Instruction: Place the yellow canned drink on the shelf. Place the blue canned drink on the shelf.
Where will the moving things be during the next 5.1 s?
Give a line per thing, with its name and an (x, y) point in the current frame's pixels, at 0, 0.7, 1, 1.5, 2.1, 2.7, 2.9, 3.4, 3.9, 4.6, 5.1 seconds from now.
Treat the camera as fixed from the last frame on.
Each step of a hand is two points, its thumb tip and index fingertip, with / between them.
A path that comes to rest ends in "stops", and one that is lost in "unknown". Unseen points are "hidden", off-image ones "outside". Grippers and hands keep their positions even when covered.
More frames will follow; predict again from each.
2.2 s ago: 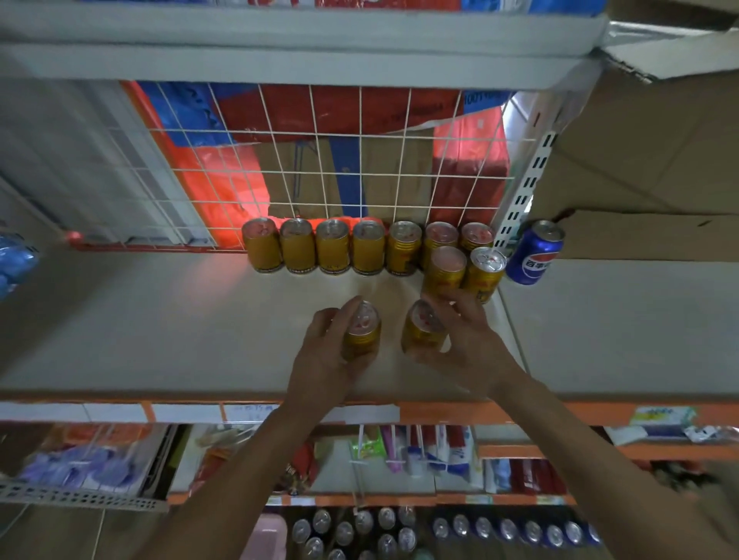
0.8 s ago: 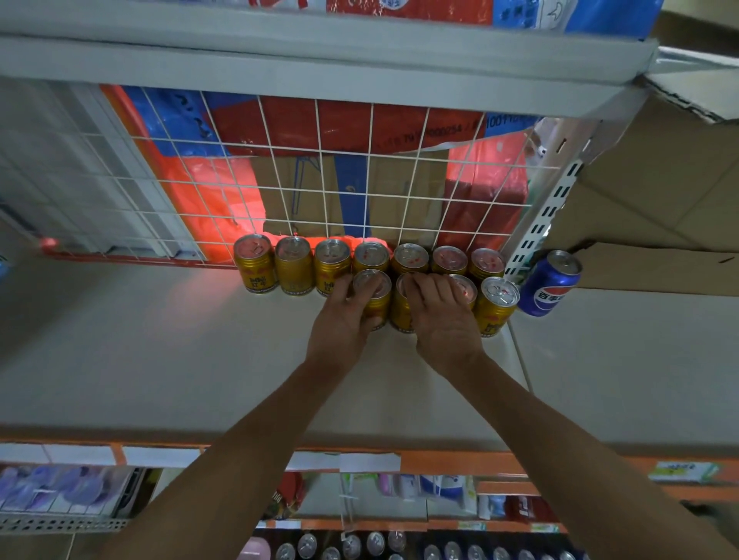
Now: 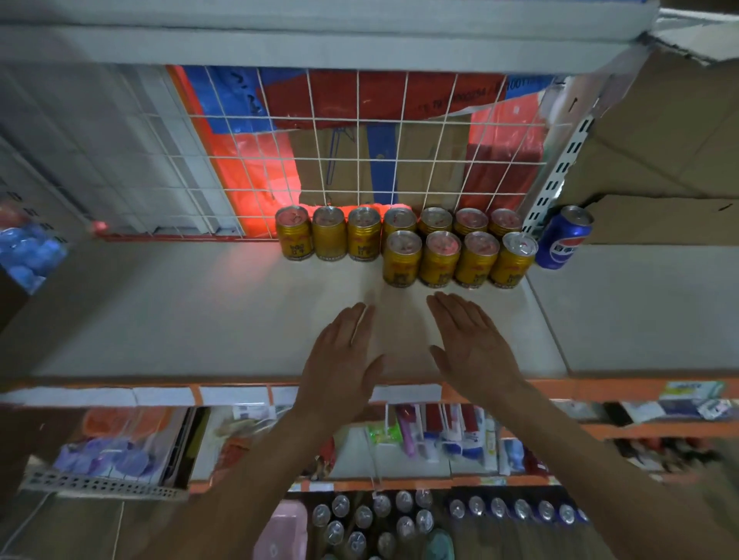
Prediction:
blue Pepsi can: hidden (221, 545) (221, 545) (221, 545) (221, 545) (221, 545) (221, 545) (215, 547) outside outside outside
left hand: (382, 353)/(369, 310) (346, 541)/(333, 489) outside/(367, 559) outside outside outside outside outside outside outside outside
right hand: (437, 355)/(438, 302) (406, 538)/(396, 470) outside/(433, 524) outside outside outside/(239, 557) outside/(225, 543) (235, 554)/(221, 533) outside/(234, 549) outside/(244, 551) outside/(239, 552)

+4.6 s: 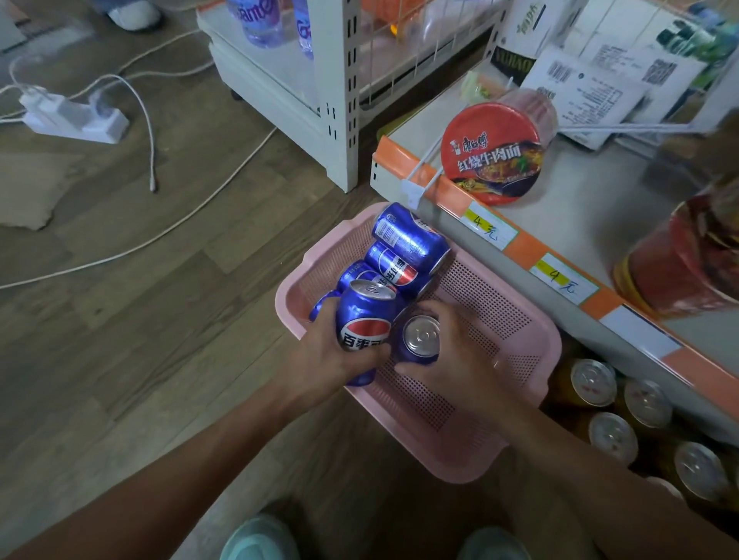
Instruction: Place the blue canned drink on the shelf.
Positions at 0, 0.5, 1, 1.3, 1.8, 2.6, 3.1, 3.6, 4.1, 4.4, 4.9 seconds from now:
blue Pepsi can: (366, 323) (356, 321) (357, 320) (420, 345) hidden hidden hidden hidden hidden hidden hidden
blue Pepsi can: (419, 338) (430, 334) (443, 341) (613, 366) hidden hidden hidden hidden hidden hidden hidden
left hand: (391, 352)/(363, 301) (378, 306)/(368, 296) (376, 291)/(374, 294) (478, 303)/(432, 330) unknown
right hand: (396, 372)/(417, 307) (416, 317)/(419, 297) (438, 296)/(409, 316) (636, 277)/(527, 317) unknown

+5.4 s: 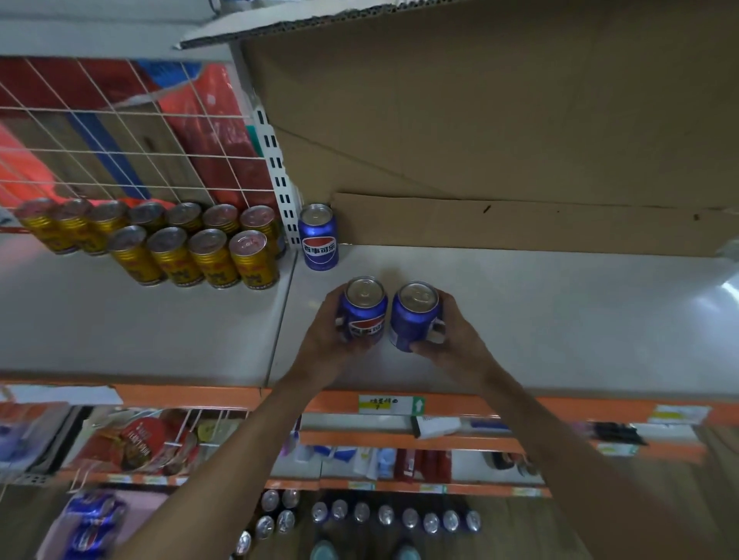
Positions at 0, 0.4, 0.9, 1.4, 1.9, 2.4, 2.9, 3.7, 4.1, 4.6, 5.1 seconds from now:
blue Pepsi can: (364, 311) (363, 310) (362, 307) (361, 297) (357, 262) (357, 251) (358, 244) stops
blue Pepsi can: (415, 315) (413, 312) (412, 309) (409, 305) (404, 274) (398, 264) (388, 258) (391, 248) stops
left hand: (382, 347)/(363, 291) (376, 337)/(360, 288) (365, 336)/(351, 290) (372, 324)/(346, 288) (367, 287)/(344, 256) (358, 276)/(344, 228) (342, 257)/(356, 216) (330, 251)/(330, 204) (307, 240)/(315, 208) (313, 248)/(315, 213) (340, 260)/(352, 215)
right hand: (412, 351)/(420, 298) (386, 354)/(412, 301) (377, 341)/(411, 297) (388, 336)/(416, 305) (383, 297)/(406, 271) (393, 279)/(414, 229) (400, 278)/(396, 225) (395, 267)/(393, 216) (378, 268)/(382, 219) (378, 268)/(386, 217) (389, 278)/(394, 223)

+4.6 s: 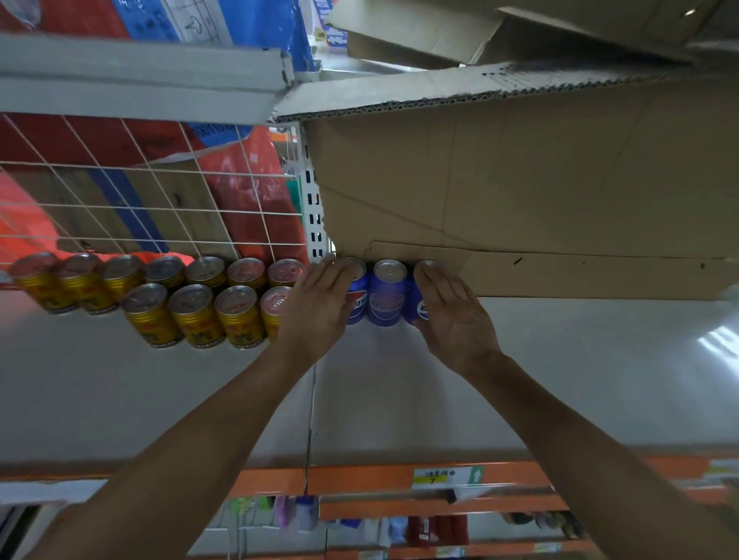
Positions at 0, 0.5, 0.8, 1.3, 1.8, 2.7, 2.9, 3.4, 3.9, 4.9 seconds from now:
left hand: (349, 304)/(351, 268) (373, 314)/(386, 269) (376, 316)/(385, 269) (315, 427)/(295, 380) outside outside outside outside outside outside
right hand: (417, 323)/(425, 272) (427, 332)/(431, 277) (433, 337)/(429, 278) (370, 396)/(354, 341) outside outside outside outside outside outside

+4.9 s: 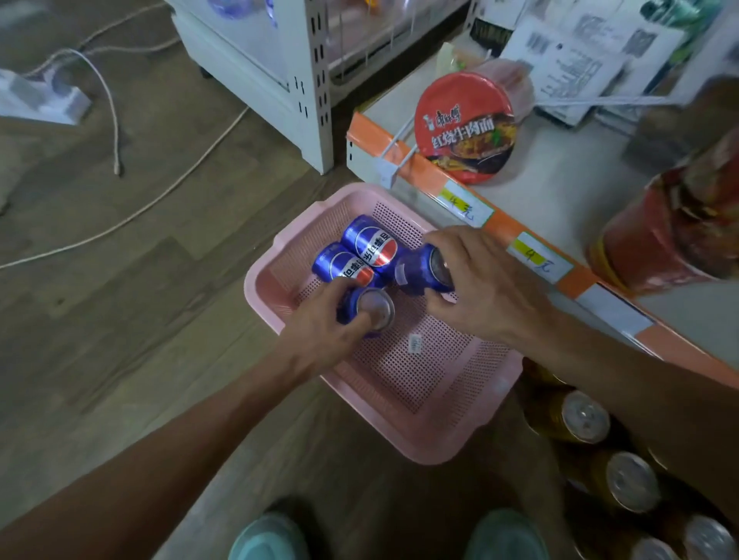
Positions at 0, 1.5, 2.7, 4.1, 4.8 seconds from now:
blue Pepsi can: (367, 309) (375, 324) hidden hidden hidden
blue Pepsi can: (423, 269) (432, 325) hidden hidden hidden
left hand: (379, 305)/(368, 287) (392, 299)/(390, 289) unknown
right hand: (434, 291)/(432, 240) (429, 285)/(413, 286) unknown

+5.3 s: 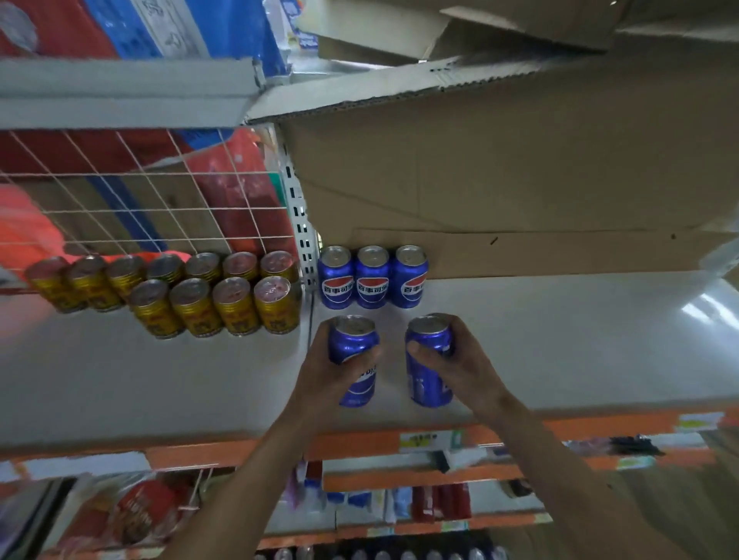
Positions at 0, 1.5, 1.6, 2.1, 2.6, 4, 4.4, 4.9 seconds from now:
blue Pepsi can: (353, 360) (379, 347) (380, 348) (394, 344) (452, 315) (442, 274) stops
blue Pepsi can: (430, 361) (432, 354) (431, 353) (430, 348) (479, 320) (452, 282) (456, 276) (470, 276)
left hand: (378, 356)/(358, 329) (399, 370)/(387, 319) (397, 368)/(380, 310) (409, 361)/(393, 305) (460, 330)/(457, 283) (442, 291)/(443, 248) (435, 294)/(429, 254) (392, 370)/(376, 337)
right hand: (408, 349)/(423, 326) (436, 378)/(442, 319) (434, 381)/(439, 319) (438, 370)/(439, 314) (489, 332)/(496, 291) (478, 296)/(486, 250) (479, 298)/(485, 251) (433, 367)/(433, 316)

